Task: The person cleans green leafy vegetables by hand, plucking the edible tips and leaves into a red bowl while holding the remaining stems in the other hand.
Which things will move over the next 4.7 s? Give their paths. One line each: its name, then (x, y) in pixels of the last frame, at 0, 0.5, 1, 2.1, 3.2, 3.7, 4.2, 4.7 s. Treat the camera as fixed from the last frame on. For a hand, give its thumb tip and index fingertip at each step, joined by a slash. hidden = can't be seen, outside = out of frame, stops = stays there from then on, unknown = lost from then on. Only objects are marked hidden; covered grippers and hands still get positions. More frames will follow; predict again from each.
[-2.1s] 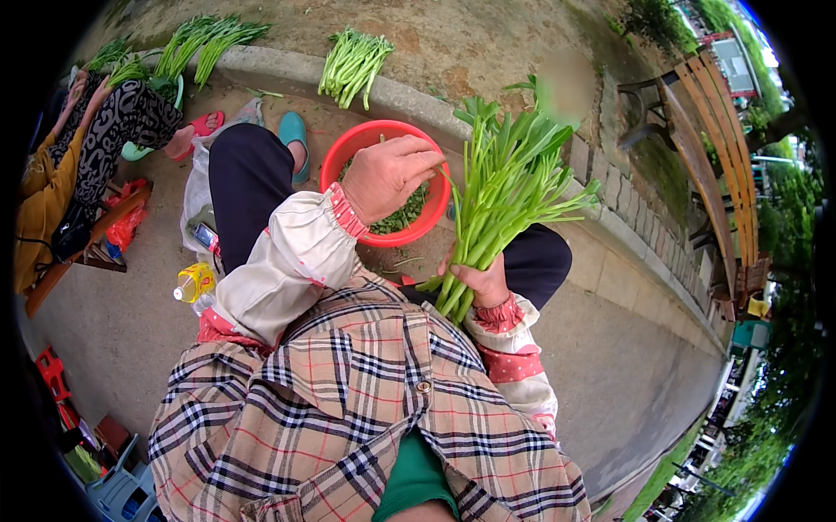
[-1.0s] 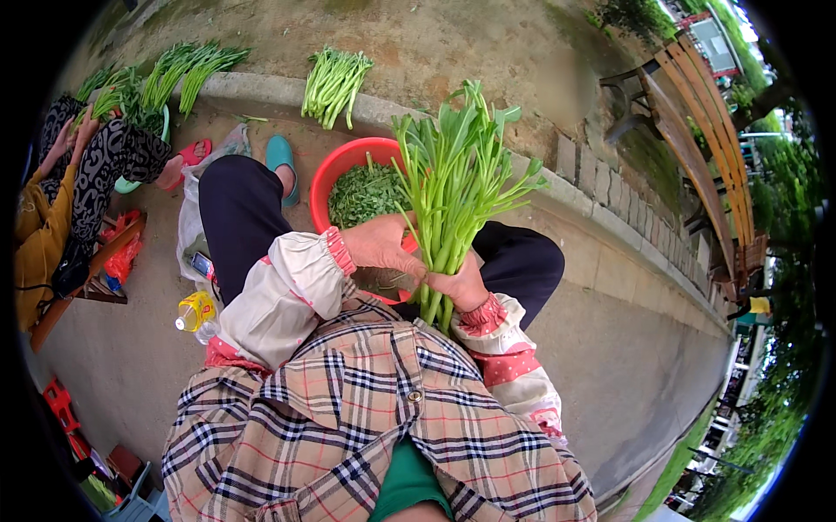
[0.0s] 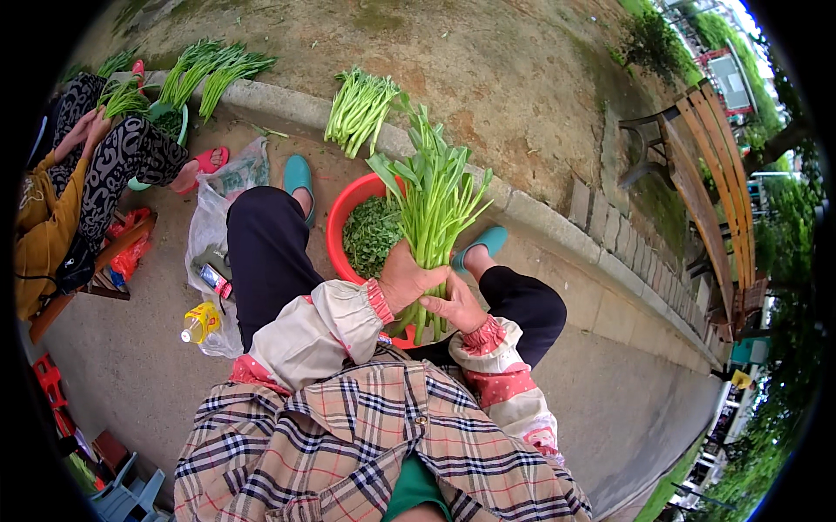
leafy bunch of green stems: (428, 222) (423, 229) (435, 151) (375, 122) hidden hidden hidden hidden
large bundle of trimmed green stems: (361, 111) (361, 111) (361, 111) hidden (413, 130) (498, 164) (480, 168) (481, 163)
left hand: (447, 269)/(448, 246) (449, 264)/(438, 239) (452, 197)/(445, 170) (378, 120)/(349, 97) (423, 138)/(403, 116) (503, 184)/(478, 154) (488, 181)/(457, 152) (453, 164)/(445, 141)
right hand: (422, 301)/(421, 268) (415, 300)/(428, 262) (416, 231)/(423, 197) (383, 141)/(391, 141) (430, 128)/(417, 134) (510, 174)/(500, 175) (494, 182)/(495, 181) (491, 188)/(497, 185)

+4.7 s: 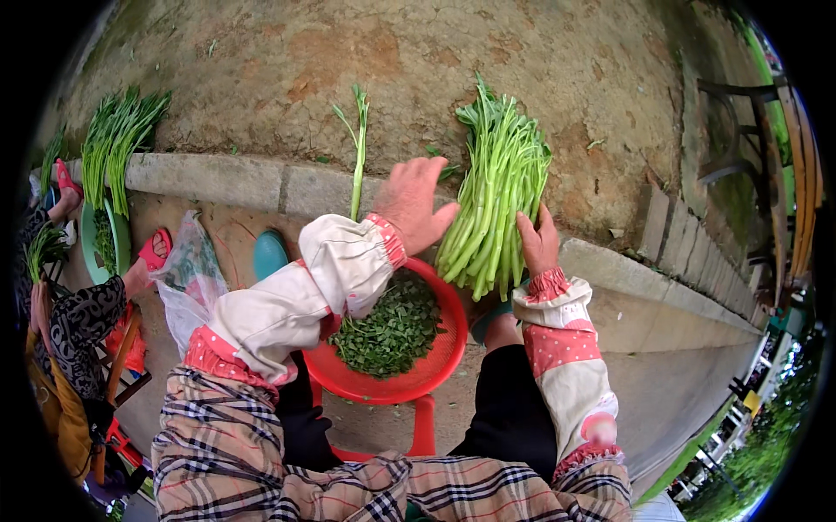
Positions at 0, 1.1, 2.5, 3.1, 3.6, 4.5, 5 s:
left hand: (449, 203)/(433, 157) (493, 194)/(491, 145) (505, 205)/(459, 156) (509, 220)/(465, 193) (497, 208)/(463, 188) (490, 210)/(465, 175) (466, 199)/(467, 176)
right hand: (520, 214)/(530, 198) (515, 222)/(525, 200) (513, 240)/(528, 208) (503, 247)/(513, 213) (503, 245)/(514, 211) (499, 241)/(500, 211) (499, 244)/(494, 216)

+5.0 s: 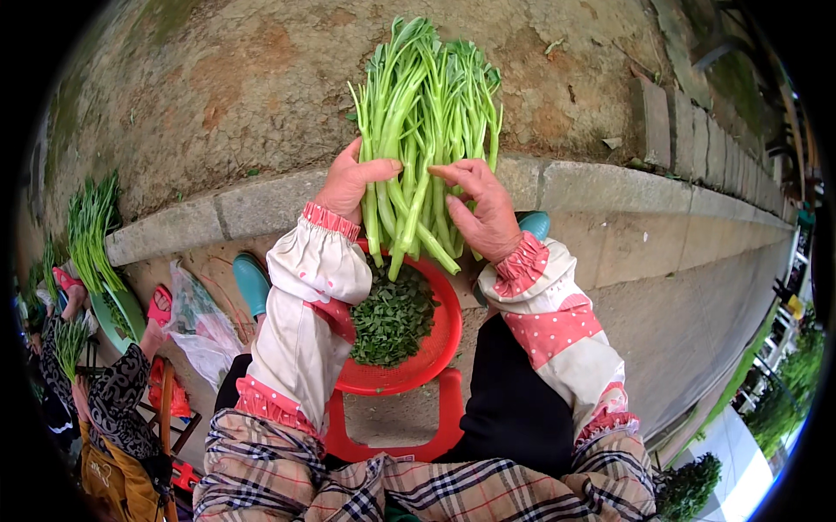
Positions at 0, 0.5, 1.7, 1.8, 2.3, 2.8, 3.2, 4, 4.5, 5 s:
handful of thick green stems: (397, 150) (390, 148) (348, 158) (336, 158) (247, 167) (151, 367) (254, 484) outside outside outside
left hand: (395, 162)/(398, 134) (387, 161)/(402, 137) (338, 173)/(371, 133) (327, 178)/(363, 128) (244, 187)/(271, 119) (193, 401)/(152, 322) (296, 506)/(288, 484) outside outside outside
right hand: (456, 200)/(436, 170) (457, 196)/(437, 173) (422, 207)/(398, 183) (424, 206)/(397, 182) (420, 202)/(399, 181) (440, 467)/(406, 353) (407, 505)/(391, 498) outside outside outside

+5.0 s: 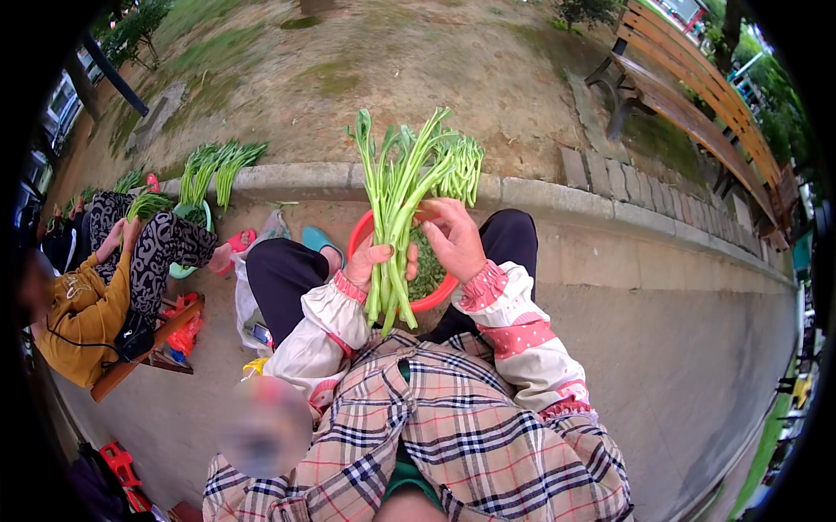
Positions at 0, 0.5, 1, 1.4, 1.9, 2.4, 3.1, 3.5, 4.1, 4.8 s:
handful of thick green stems: (393, 219) (403, 224) (400, 234) (396, 240) (372, 226) (360, 222) (342, 214) (351, 219) (349, 220) (338, 215)
left hand: (387, 248)/(413, 227) (408, 258)/(418, 234) (407, 257)/(415, 239) (405, 256)/(411, 242) (381, 237)/(392, 223) (367, 213)/(373, 212) (365, 217)/(365, 206) (368, 223)/(371, 203) (367, 219)/(372, 210) (364, 213)/(365, 206)
right hand: (428, 225)/(427, 203) (431, 228)/(430, 225) (431, 234)/(432, 231) (423, 223)/(423, 225) (421, 255)/(417, 244) (425, 259)/(420, 247) (421, 264)/(419, 266) (415, 268)/(417, 270) (415, 262)/(420, 267) (413, 273)/(410, 280)

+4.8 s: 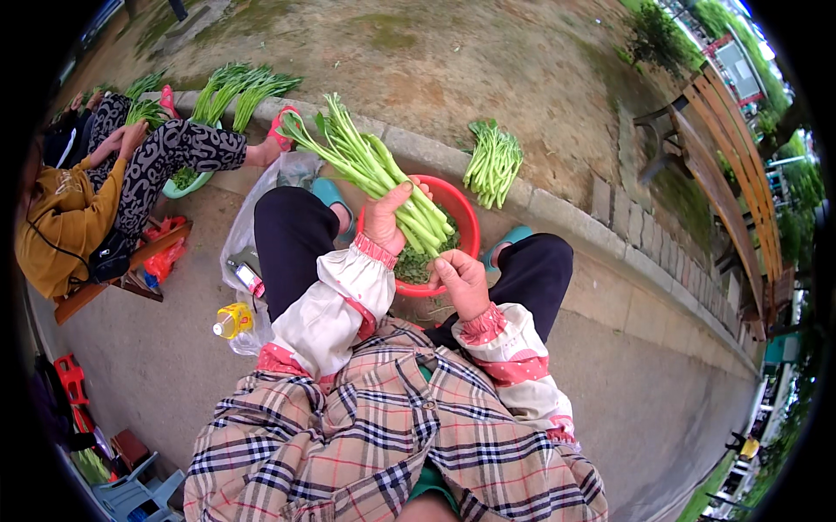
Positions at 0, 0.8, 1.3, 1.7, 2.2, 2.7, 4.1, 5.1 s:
handful of thick green stems: (378, 176) (384, 177) (382, 177) (385, 181) (395, 180) (458, 190) (519, 229) (500, 233)
left hand: (408, 184)/(409, 176) (416, 190)/(421, 179) (415, 195)/(418, 184) (420, 199)/(420, 187) (429, 201)/(421, 175) (447, 241)/(435, 197) (474, 278)/(492, 241) (468, 221)/(469, 216)
right hand: (437, 261)/(431, 267) (433, 265)/(428, 271) (437, 267)/(432, 269) (433, 271)/(429, 274) (428, 270)/(424, 274) (455, 250)/(452, 230) (488, 251)/(488, 230) (474, 264)/(470, 242)

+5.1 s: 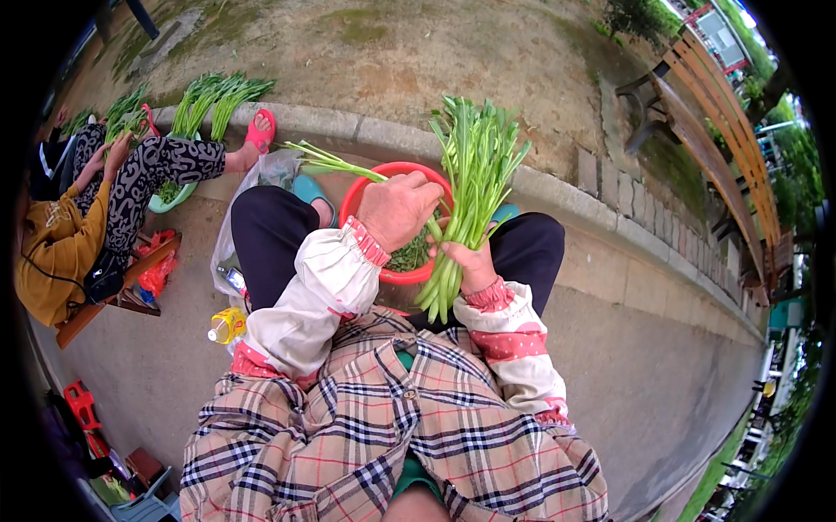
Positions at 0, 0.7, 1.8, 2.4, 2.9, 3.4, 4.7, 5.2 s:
handful of thick green stems: (470, 211) (492, 209) (479, 217) (462, 218) (461, 219) (467, 218) (466, 217) (477, 210)
left hand: (433, 202)/(434, 197) (400, 219)/(395, 217) (425, 196)/(416, 202) (439, 217)/(444, 206) (418, 202)/(421, 199) (412, 218)/(416, 202) (410, 203)/(412, 199) (414, 158)/(417, 145)
right hand: (445, 245)/(441, 223) (465, 241)/(461, 217) (453, 246)/(448, 228) (437, 254)/(438, 231) (437, 255)/(436, 237) (441, 250)/(443, 232) (442, 254)/(442, 235) (449, 259)/(448, 236)

